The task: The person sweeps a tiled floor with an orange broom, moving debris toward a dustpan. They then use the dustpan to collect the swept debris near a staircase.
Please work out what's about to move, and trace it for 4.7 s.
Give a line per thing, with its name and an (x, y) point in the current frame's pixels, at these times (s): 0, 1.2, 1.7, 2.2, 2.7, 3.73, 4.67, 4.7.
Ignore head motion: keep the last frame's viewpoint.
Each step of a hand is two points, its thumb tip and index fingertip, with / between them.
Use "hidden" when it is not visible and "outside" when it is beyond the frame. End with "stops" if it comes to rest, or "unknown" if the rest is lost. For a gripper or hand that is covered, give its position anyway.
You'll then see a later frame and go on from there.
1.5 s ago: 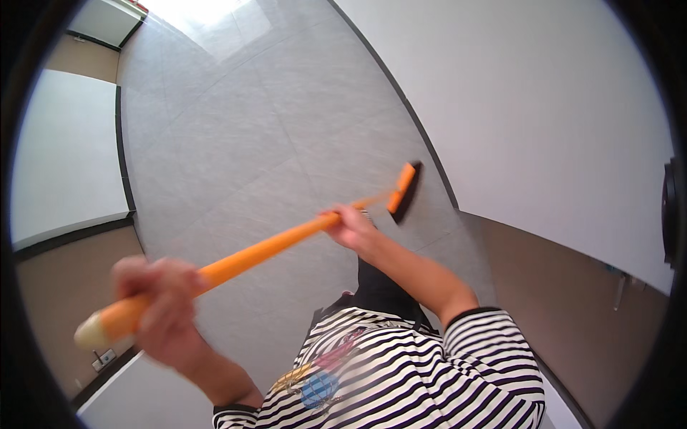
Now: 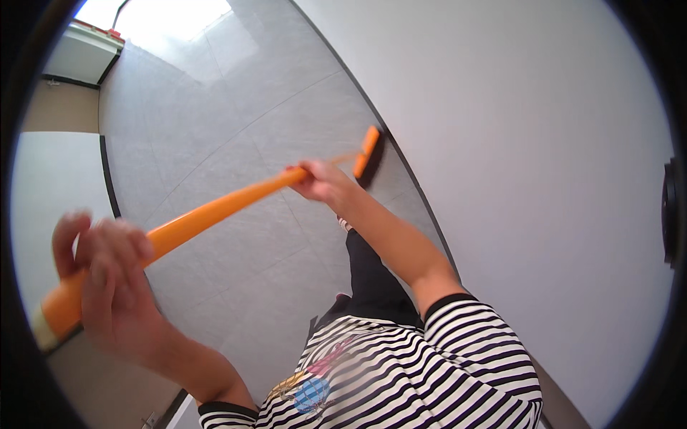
orange broom: (288, 178) (264, 404) (358, 347) (179, 207) (278, 330) (201, 329) (152, 359) (152, 361)
left hand: (95, 265)/(81, 206) (271, 398)/(260, 395) (382, 324)/(378, 324) (206, 175)/(203, 172) (300, 308)/(293, 311) (218, 316)/(214, 317) (159, 317)/(156, 315) (158, 321)/(154, 318)
right hand: (297, 162)/(293, 163) outside/(179, 406) (307, 365)/(303, 363) (35, 153)/(47, 137) (193, 264)/(196, 264) (92, 295)/(93, 288) outside unknown

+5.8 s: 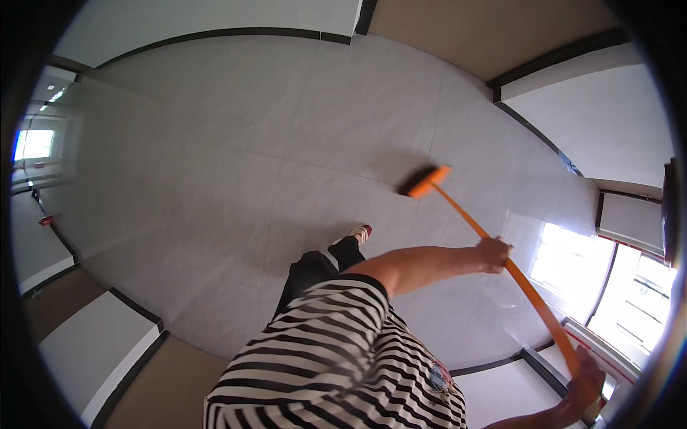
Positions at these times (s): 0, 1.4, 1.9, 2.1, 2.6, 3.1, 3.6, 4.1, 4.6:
orange broom: (511, 268) (528, 206) (355, 46) (422, 51) (537, 101) (511, 82) (572, 205) (496, 139) (582, 233)
left hand: (500, 263)/(503, 258) (499, 213)/(505, 210) (327, 72)/(327, 69) (398, 74)/(395, 71) (522, 95)/(527, 94) (485, 95)/(487, 97) (552, 216)/(551, 219) (449, 135)/(451, 136) (561, 241)/(562, 242)
right hand: (580, 358)/(581, 348) (610, 372)/(609, 377) (448, 72)/(451, 63) (517, 77)/(513, 75) unknown

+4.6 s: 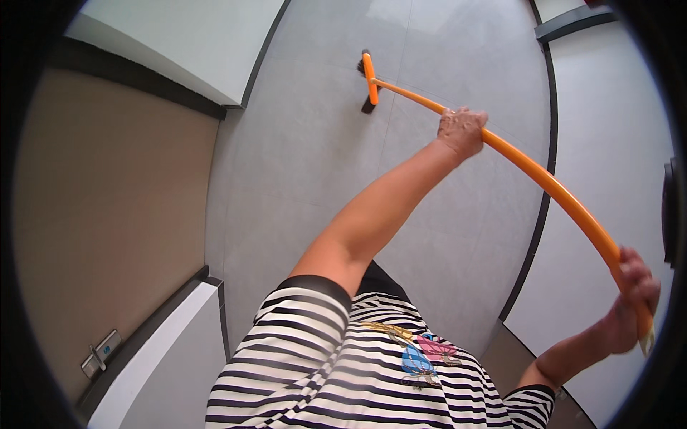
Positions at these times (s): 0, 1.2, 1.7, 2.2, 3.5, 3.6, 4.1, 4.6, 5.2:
orange broom: (488, 137) outside (378, 17) outside outside outside hidden outside (341, 26)
left hand: (476, 131)/(478, 129) outside (371, 64)/(372, 63) outside outside outside outside unknown

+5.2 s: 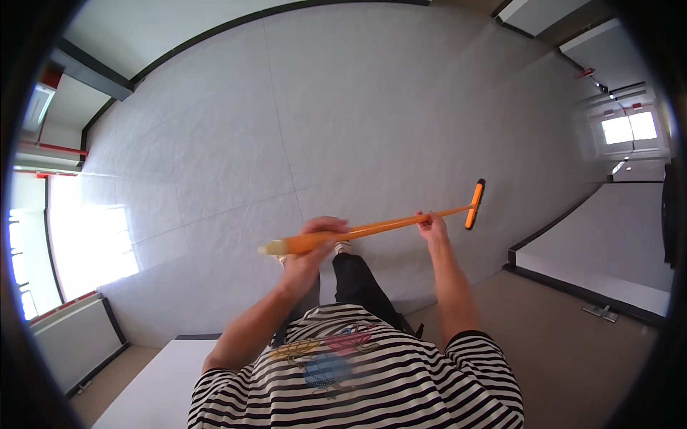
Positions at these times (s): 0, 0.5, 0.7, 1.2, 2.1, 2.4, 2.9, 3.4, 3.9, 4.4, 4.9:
orange broom: (412, 220) (285, 210) (169, 229) (242, 250) (148, 229) (371, 155) (293, 76) (188, 82) (396, 72) (226, 19) (236, 7)
left hand: (337, 242)/(342, 230) (179, 256)/(194, 259) (76, 325)/(94, 331) (149, 302)/(160, 306) (67, 334)/(80, 337) (293, 143)/(297, 146) (197, 49)/(197, 54) unknown
right hand: (427, 213)/(426, 213) (302, 198)/(301, 200) (180, 218)/(182, 219) (275, 234)/(275, 236) (184, 214)/(185, 217) (392, 163)/(394, 164) (296, 104)/(293, 106) (192, 109)/(193, 109) (409, 94)/(409, 94) (218, 57)/(218, 60) (248, 33)/(246, 37)

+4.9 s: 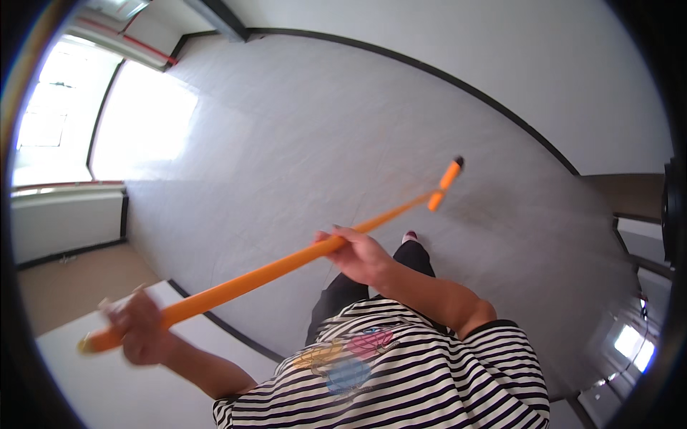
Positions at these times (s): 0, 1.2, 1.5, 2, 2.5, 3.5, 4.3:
orange broom: (324, 247) (376, 103) (501, 155) (514, 95) (483, 36) (254, 56) (265, 23)
left hand: (135, 320)/(126, 310) (105, 142)/(110, 104) (451, 112)/(450, 112) (485, 39)/(484, 41) unknown
right hand: (342, 227)/(336, 230) (364, 99)/(360, 103) (492, 165)/(488, 167) (492, 107)/(491, 108) (440, 61)/(438, 66) (262, 90)/(265, 91) (294, 51)/(293, 52)

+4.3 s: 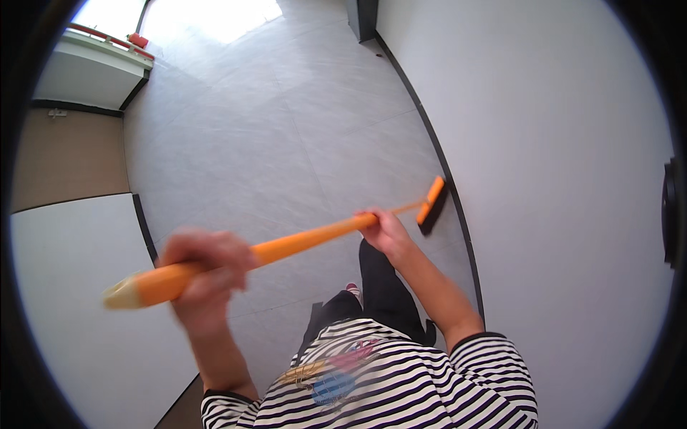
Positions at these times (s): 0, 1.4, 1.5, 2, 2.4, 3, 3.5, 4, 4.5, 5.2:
orange broom: (354, 223) (142, 246) (124, 236) (261, 219) (165, 123) (216, 39) outside outside (218, 12) (145, 16)
left hand: (227, 270)/(216, 254) (80, 324)/(73, 318) (85, 336)/(79, 330) (156, 236)/(154, 227) (55, 164)/(53, 152) (92, 82)/(98, 76) unknown
right hand: (366, 209)/(364, 209) (176, 223)/(175, 225) (152, 205)/(151, 207) (308, 211)/(307, 212) (209, 131)/(210, 133) (252, 54)/(252, 56) (239, 6)/(236, 11) (239, 29)/(241, 30) (253, 40)/(254, 42) (165, 36)/(162, 39)

